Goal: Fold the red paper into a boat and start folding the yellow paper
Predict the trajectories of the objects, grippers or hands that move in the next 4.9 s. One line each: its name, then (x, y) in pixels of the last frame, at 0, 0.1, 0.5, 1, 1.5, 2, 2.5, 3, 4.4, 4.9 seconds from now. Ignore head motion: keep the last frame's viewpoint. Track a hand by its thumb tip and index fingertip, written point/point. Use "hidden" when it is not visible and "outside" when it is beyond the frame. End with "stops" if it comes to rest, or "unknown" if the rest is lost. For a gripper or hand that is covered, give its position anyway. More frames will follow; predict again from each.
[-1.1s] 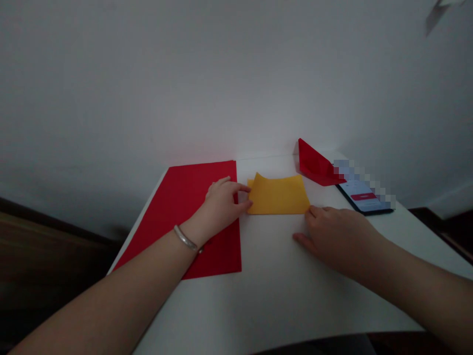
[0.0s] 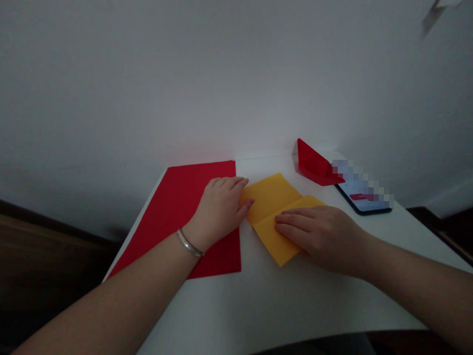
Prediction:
yellow paper sheet: (279, 214) (278, 215) (276, 213) (270, 206) (266, 216) (264, 208) (265, 207) stops
left hand: (251, 197)/(250, 181) (247, 196)/(243, 181) (248, 193)/(238, 176) (238, 195)/(247, 179) (247, 228)/(254, 218) (272, 248)/(273, 227) (272, 254)/(267, 247) (260, 270)/(261, 243) (277, 259)/(272, 245) (271, 261)/(271, 243)
right hand: (289, 234)/(276, 231) (288, 242)/(276, 241) (285, 252)/(275, 249) (293, 234)/(285, 234) (303, 234)/(287, 235) (305, 238)/(291, 232) (295, 217)/(293, 216) (288, 206)/(298, 210) (288, 204)/(276, 200) (288, 204)/(274, 199)

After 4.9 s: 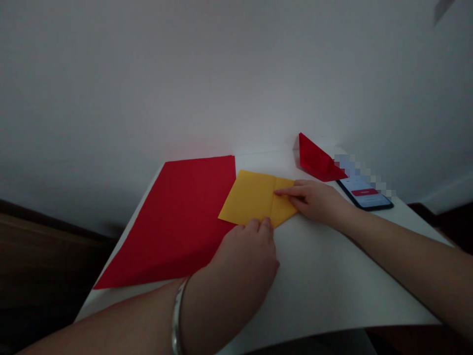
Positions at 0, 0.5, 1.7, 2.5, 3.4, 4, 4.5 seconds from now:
left hand: (272, 256)/(271, 237) (272, 231)/(277, 222) (286, 264)/(282, 224) (261, 240)/(274, 231) (265, 246)/(273, 236) (283, 252)/(277, 227) (280, 245)/(280, 220)
right hand: (289, 197)/(275, 192) (290, 196)/(276, 191) (290, 190)/(278, 189) (277, 214)/(276, 187) (290, 204)/(277, 189) (290, 193)/(275, 187) (286, 220)/(278, 216)

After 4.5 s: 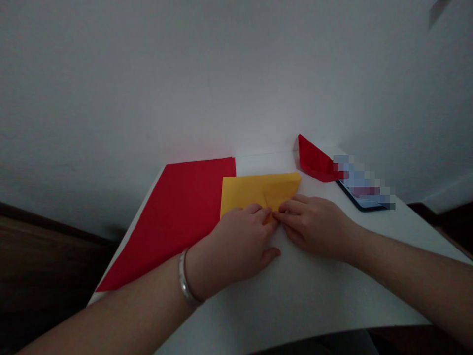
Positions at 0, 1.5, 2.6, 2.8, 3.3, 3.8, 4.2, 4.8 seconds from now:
yellow paper sheet: (259, 195) (259, 199) (259, 194) (259, 194) (262, 195) (262, 197) (273, 204) (270, 215)
left hand: (279, 252)/(279, 225) (266, 260)/(271, 242) (266, 249)/(274, 234) (267, 241)/(273, 234) (271, 233)/(266, 211) (263, 225)/(261, 229) (253, 201)/(255, 196) (235, 191)/(240, 174)
right hand: (284, 226)/(276, 221) (297, 203)/(294, 203) (288, 231)/(278, 224) (288, 236)/(275, 232) (284, 219)/(276, 200) (286, 211)/(276, 204) (300, 196)/(295, 172) (292, 200)/(285, 177)

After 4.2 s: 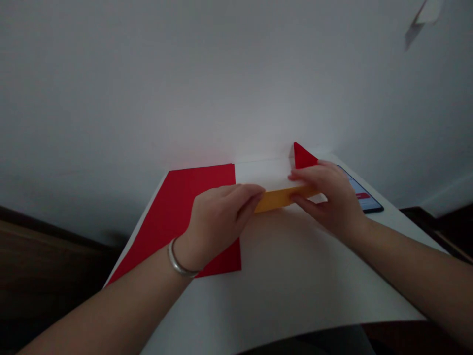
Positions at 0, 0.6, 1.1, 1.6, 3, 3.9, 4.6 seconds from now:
yellow paper sheet: (273, 199) (270, 211) (272, 210) (271, 210) (271, 202) (277, 201) (277, 199)
left hand: (256, 196)/(258, 193) (240, 191)/(244, 176) (250, 203)/(260, 197) (248, 209)/(261, 200) (257, 225)/(254, 228) (265, 233)/(265, 232) (267, 232)/(266, 232)
right hand: (294, 193)/(290, 174) (289, 198)/(282, 179) (285, 210)/(274, 199) (280, 230)/(266, 204) (298, 220)/(282, 219) (294, 206)/(296, 212) (293, 208)/(301, 209)

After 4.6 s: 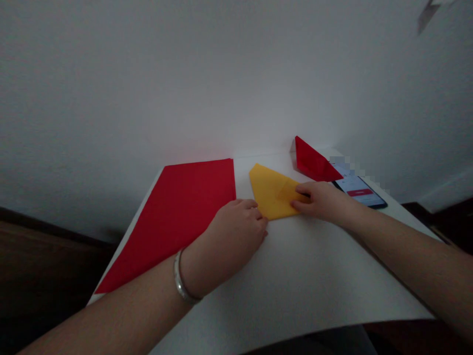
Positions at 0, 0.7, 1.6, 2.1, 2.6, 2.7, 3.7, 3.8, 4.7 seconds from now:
left hand: (265, 229)/(263, 229) (267, 234)/(261, 232) (266, 235)/(268, 230) (265, 235)/(277, 221) (266, 234)/(275, 223) (266, 235)/(275, 222) (260, 224)/(265, 226) (259, 222)/(265, 223) (265, 226)/(269, 221)
right hand: (293, 203)/(302, 205) (290, 199)/(296, 199) (292, 200)/(287, 195) (292, 199)/(286, 194) (292, 200)/(287, 196) (291, 199)/(286, 196) (278, 201)/(277, 193) (279, 201)/(277, 193) (276, 216)/(270, 216)

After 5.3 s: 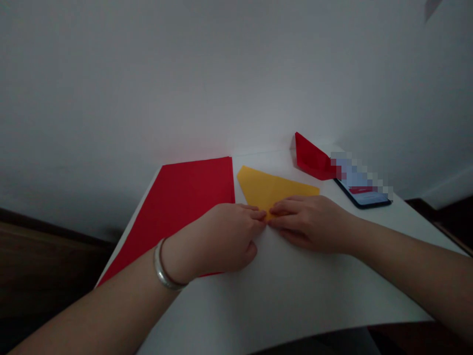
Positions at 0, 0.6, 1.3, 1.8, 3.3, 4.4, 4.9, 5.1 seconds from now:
left hand: (253, 237)/(266, 224) (253, 236)/(261, 240) (253, 237)/(261, 236) (256, 238)/(264, 237) (260, 227)/(265, 227) (256, 250)/(260, 220) (256, 239)/(256, 233) (258, 233)/(254, 234)
right hand: (282, 230)/(270, 225) (289, 226)/(283, 227) unknown

